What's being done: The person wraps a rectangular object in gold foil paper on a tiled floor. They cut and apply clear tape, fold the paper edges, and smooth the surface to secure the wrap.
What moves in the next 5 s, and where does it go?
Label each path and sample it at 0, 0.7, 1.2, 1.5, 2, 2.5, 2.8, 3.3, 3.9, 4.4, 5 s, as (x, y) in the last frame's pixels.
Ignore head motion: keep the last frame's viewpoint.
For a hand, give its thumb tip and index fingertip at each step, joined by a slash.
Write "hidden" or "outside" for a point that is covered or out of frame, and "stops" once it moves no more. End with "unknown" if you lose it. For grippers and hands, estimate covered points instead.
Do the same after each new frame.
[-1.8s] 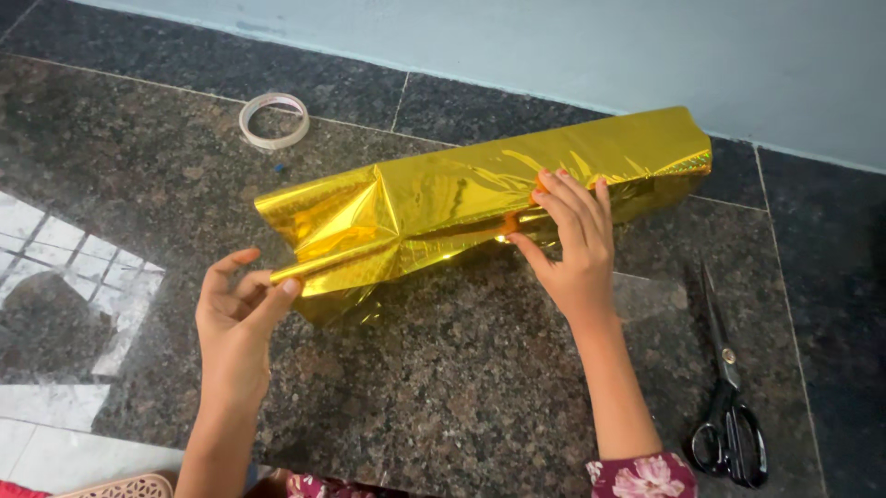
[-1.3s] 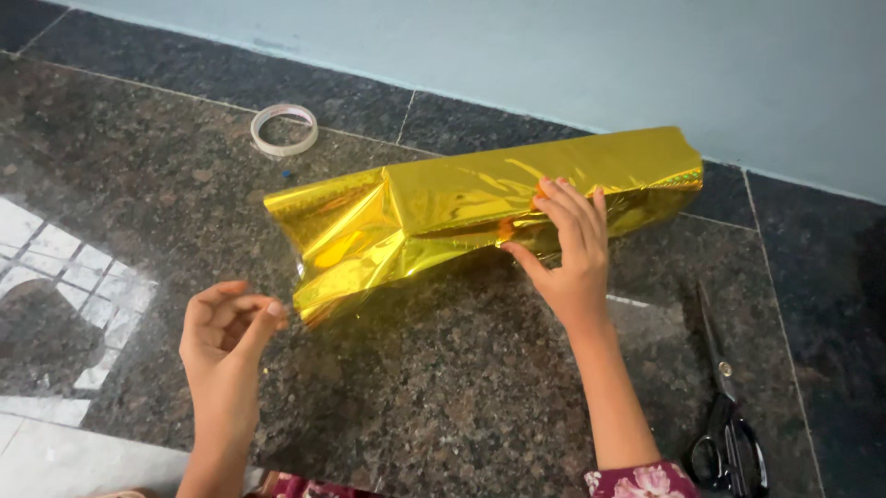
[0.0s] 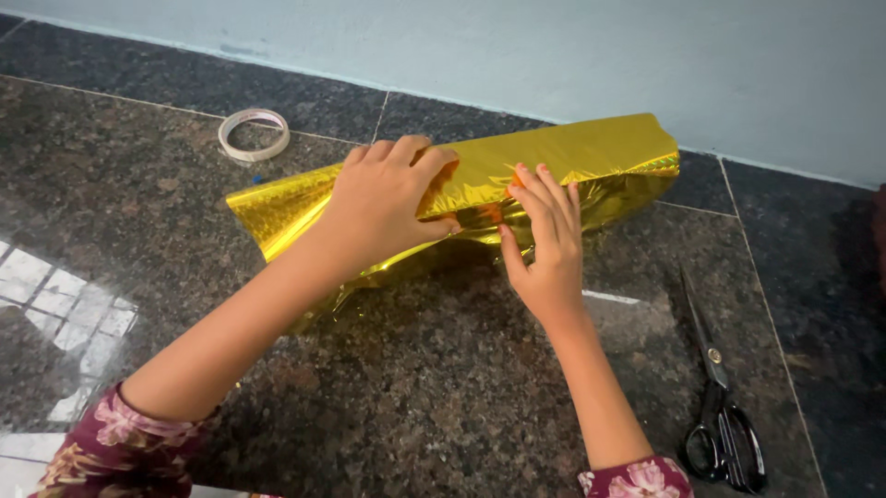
gold foil paper wrapped around a box: (464, 201) (484, 227) (468, 236) (460, 235) (467, 239) (470, 244) (473, 246) (472, 247) (468, 240) stops
left hand: (453, 235)/(446, 155) (429, 189)/(453, 151) (429, 204)/(457, 166) (457, 210)/(465, 174) (448, 214)/(448, 169) (446, 184)/(446, 173) (450, 176)/(446, 178) (531, 215)/(538, 210) (559, 227)/(563, 222) stops
right hand: (507, 225)/(515, 189) (739, 218)/(749, 210) (713, 218)/(709, 210) (467, 288)/(486, 252) (447, 298)/(457, 259) (430, 302)/(445, 270) (426, 303)/(439, 270) (607, 221)/(599, 213) (598, 232)/(593, 207) (595, 234)/(596, 222) (597, 222)/(599, 213)

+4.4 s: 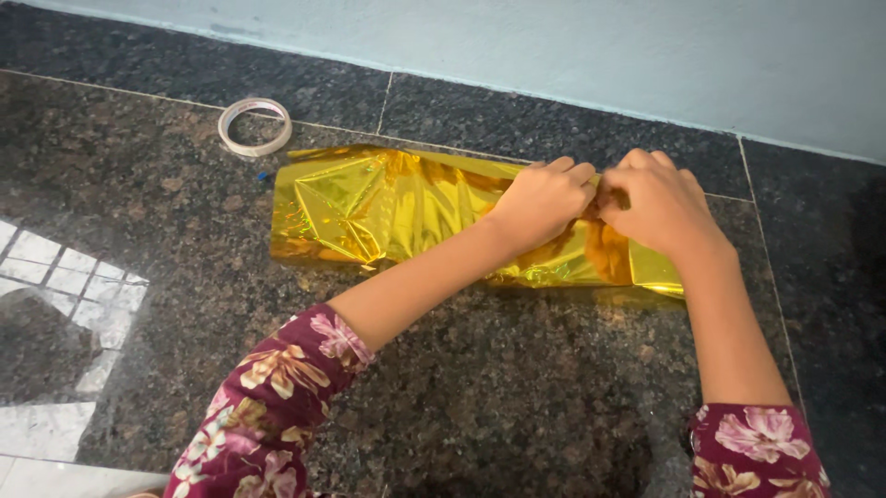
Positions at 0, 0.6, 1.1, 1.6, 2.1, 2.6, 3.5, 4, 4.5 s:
gold foil paper wrapped around a box: (478, 221) (478, 220) (476, 217) (472, 217) (472, 217) (475, 217) (448, 210) stops
left hand: (573, 205)/(577, 200) (572, 200)/(572, 199) (568, 198)/(570, 198) (572, 196)/(573, 197) (572, 195)/(569, 196) (570, 193)/(568, 195) (559, 191)/(559, 191) stops
right hand: (608, 213)/(609, 200) (610, 200)/(612, 191) (612, 213)/(619, 197) (603, 208)/(613, 191) (609, 196)/(609, 188) (605, 202)/(614, 189) (743, 305)/(735, 310) (730, 297)/(723, 307) (715, 297)/(712, 304)

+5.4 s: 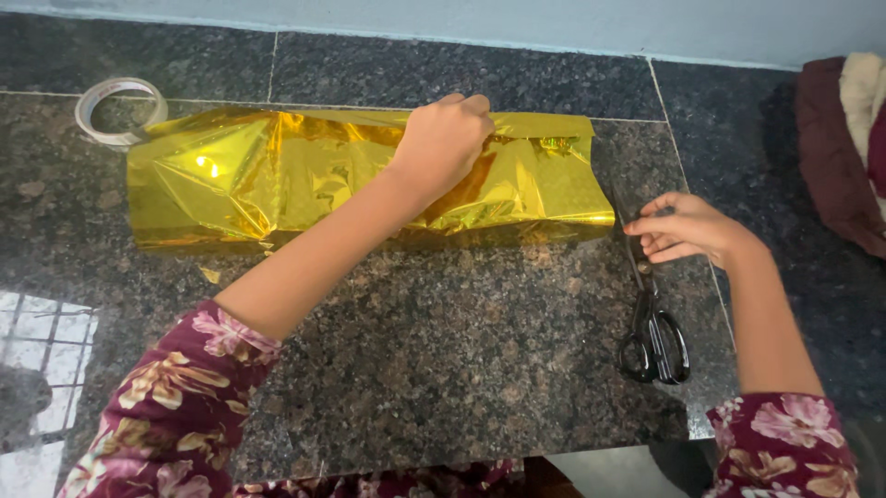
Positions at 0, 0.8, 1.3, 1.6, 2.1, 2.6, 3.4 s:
gold foil paper wrapped around a box: (367, 178) (367, 181) (366, 187) (371, 182) (373, 209) (381, 208) (381, 205)
left hand: (472, 137)/(473, 139) (464, 121)/(470, 116) (407, 146)/(392, 114) (384, 157)/(354, 126) (390, 191)/(383, 192) (381, 155)/(384, 128) (385, 127)/(386, 118)
right hand: (629, 229)/(640, 220) (396, 254)/(410, 213) (432, 205)/(420, 201) (438, 157)/(430, 127) (446, 197)/(441, 176) (426, 202)/(417, 183) (415, 212)/(409, 189)

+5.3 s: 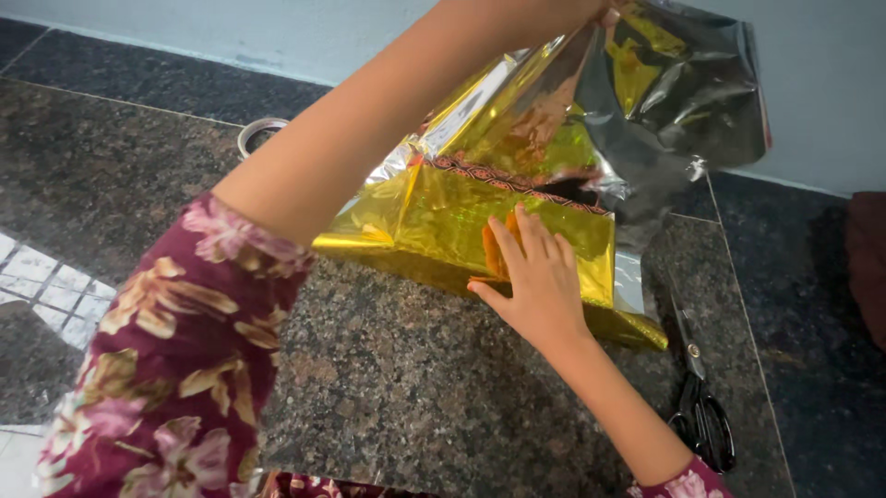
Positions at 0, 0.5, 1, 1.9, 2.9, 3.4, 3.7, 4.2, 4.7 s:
gold foil paper wrapped around a box: (519, 180) (523, 180) (499, 189) (508, 247) (494, 285) (492, 281) (494, 285) (485, 268) (486, 275)
right hand: (472, 285)/(496, 219) (473, 294)/(494, 229) (458, 264)/(493, 219) (474, 282)/(498, 242) (510, 325)/(523, 289) (514, 332)/(525, 301) (512, 332)/(521, 303) (513, 345)/(521, 320) (510, 356)/(517, 332)

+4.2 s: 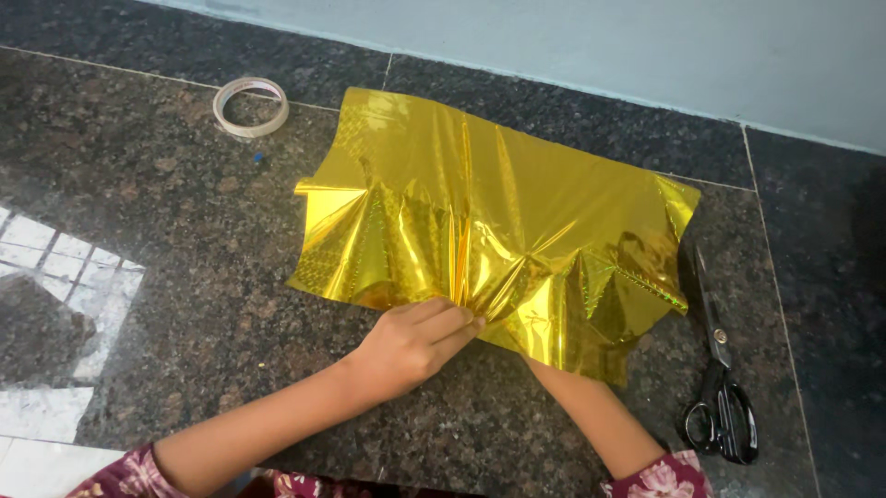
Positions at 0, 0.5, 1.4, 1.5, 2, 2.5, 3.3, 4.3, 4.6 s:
left hand: (457, 341)/(475, 318) (448, 332)/(463, 318) (472, 293)/(479, 284) (471, 290)/(478, 282) (468, 298)/(475, 285) (469, 299)/(472, 286) (472, 298)/(477, 290) (358, 124)/(328, 136) (351, 124)/(354, 140)
right hand: (523, 306)/(531, 280) (520, 316)/(527, 292) (532, 355)/(529, 315) (531, 395)/(519, 358) (686, 250)/(689, 241) (685, 251)/(698, 227) (523, 185)/(564, 135) (519, 188)/(559, 144) (519, 189)/(558, 144)

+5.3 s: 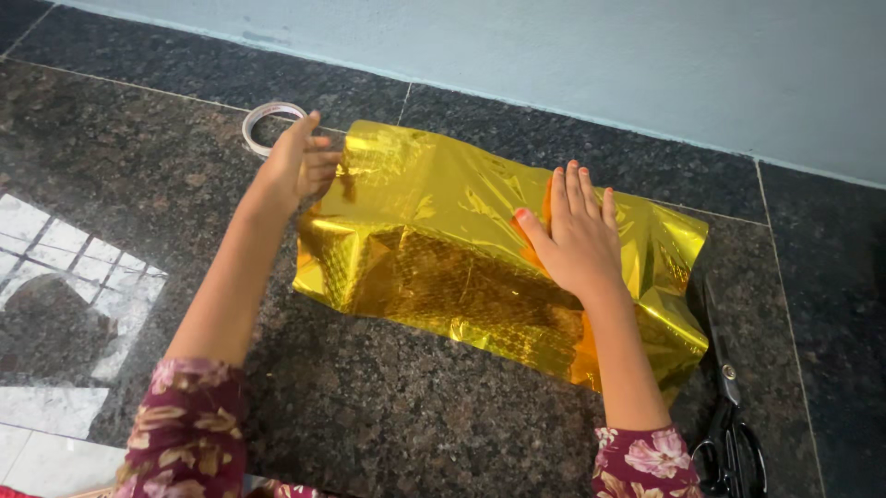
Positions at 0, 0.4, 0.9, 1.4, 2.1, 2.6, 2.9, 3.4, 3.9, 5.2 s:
left hand: (318, 117)/(327, 141) (336, 119)/(323, 120) (292, 156)/(301, 145) (263, 149)/(302, 145) (422, 257)/(393, 156) (422, 264)/(433, 222) (489, 283)/(502, 225) (535, 218)/(539, 148) (536, 184)/(524, 171) (328, 163)/(356, 169)
right hand: (522, 212)/(563, 168) (522, 213)/(564, 167) (524, 211)/(566, 166) (526, 212)/(567, 167) (526, 213)/(565, 170) (525, 211)/(563, 168) (524, 209)/(561, 167) (527, 213)/(559, 164) (509, 303)/(529, 248) (517, 320)/(538, 268)

